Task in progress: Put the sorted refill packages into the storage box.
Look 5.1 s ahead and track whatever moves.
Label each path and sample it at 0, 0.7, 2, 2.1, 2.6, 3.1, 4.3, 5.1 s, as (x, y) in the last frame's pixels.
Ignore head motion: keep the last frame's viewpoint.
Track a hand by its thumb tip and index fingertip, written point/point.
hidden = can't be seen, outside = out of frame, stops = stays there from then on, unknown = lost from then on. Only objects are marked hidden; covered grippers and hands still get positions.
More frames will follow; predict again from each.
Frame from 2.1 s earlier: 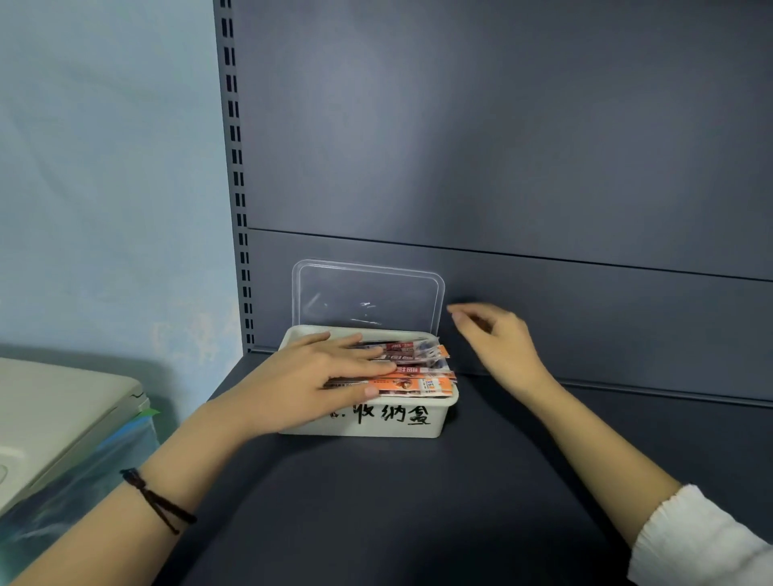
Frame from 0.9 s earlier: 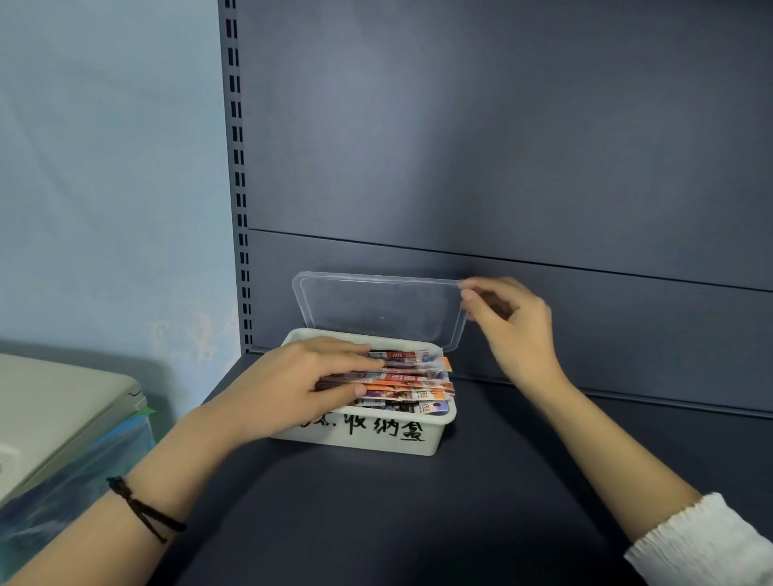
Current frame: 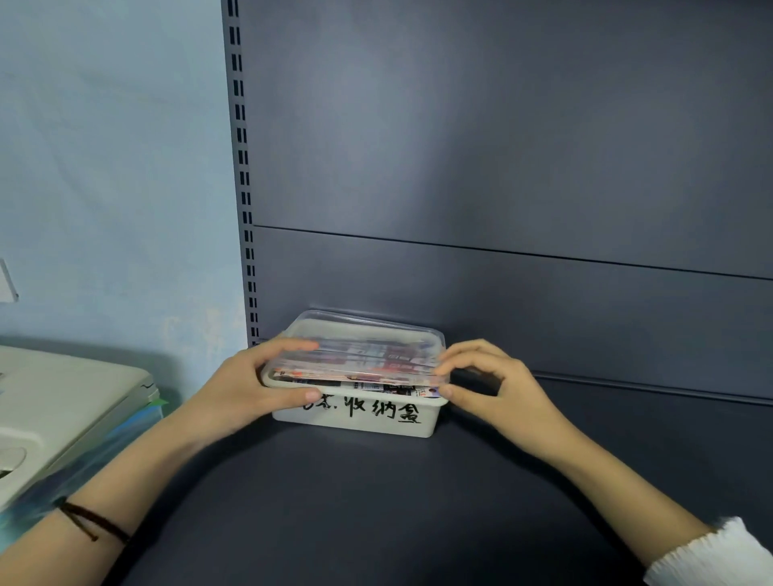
clear plastic lid: (358, 347) (365, 341) (367, 343) (368, 343) (371, 355) (371, 354) (366, 359) (372, 361)
left hand: (324, 404)/(325, 346) (318, 371)/(313, 331) (327, 361)/(318, 336) (329, 367)/(320, 337) (331, 399)/(324, 353) (329, 341)/(312, 369) (312, 326)/(310, 334) (345, 314)/(335, 297)
right hand: (440, 392)/(434, 378) (462, 379)/(460, 331) (476, 356)/(458, 333) (464, 362)/(451, 342) (469, 354)/(460, 344) (437, 349)/(427, 323) (439, 351)/(437, 328) (441, 354)/(438, 324)

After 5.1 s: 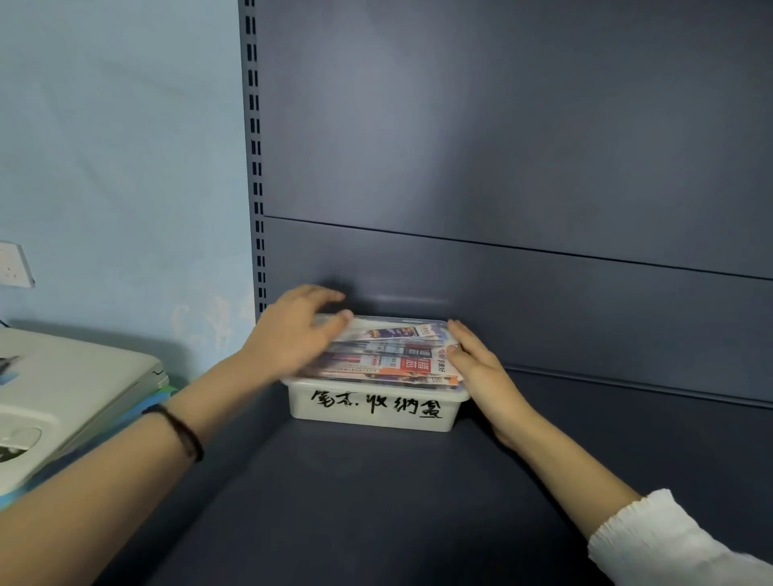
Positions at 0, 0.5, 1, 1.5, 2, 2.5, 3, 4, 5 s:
left hand: (353, 306)/(344, 289) (384, 372)/(381, 324) (394, 384)/(390, 330) (388, 384)/(387, 330) (398, 374)/(375, 324) (397, 400)/(389, 336) (397, 387)/(389, 335) (399, 387)/(404, 338) (398, 400)/(408, 347)
right hand: (448, 348)/(445, 319) (441, 315)/(434, 313) (446, 331)/(444, 349) (451, 331)/(448, 339) (459, 364)/(464, 378) (464, 368)/(458, 364) (467, 370)/(452, 367) (454, 359)/(464, 368) (468, 374)/(491, 369)

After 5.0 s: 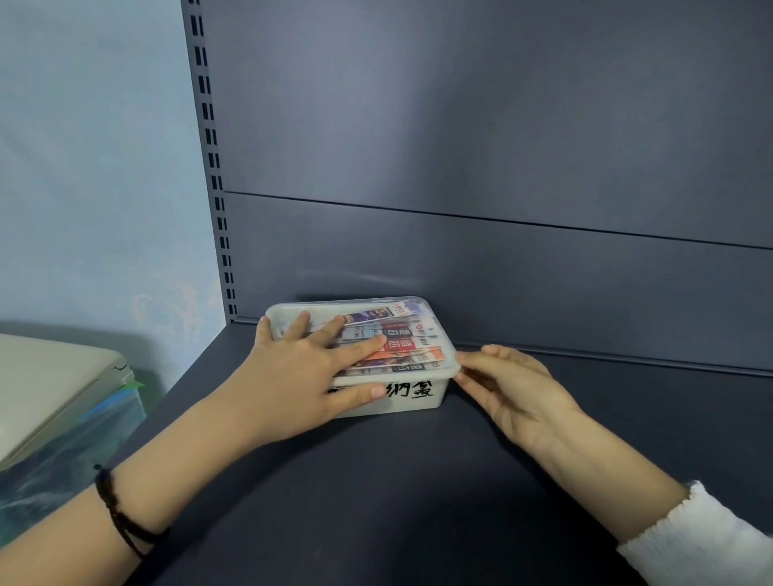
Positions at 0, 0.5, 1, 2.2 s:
left hand: (379, 391)/(389, 331) (379, 384)/(390, 332) (369, 357)/(390, 333) (287, 304)/(313, 320)
right hand: (453, 357)/(477, 351) (427, 302)/(417, 311) (422, 308)/(426, 321) (441, 310)/(436, 293)

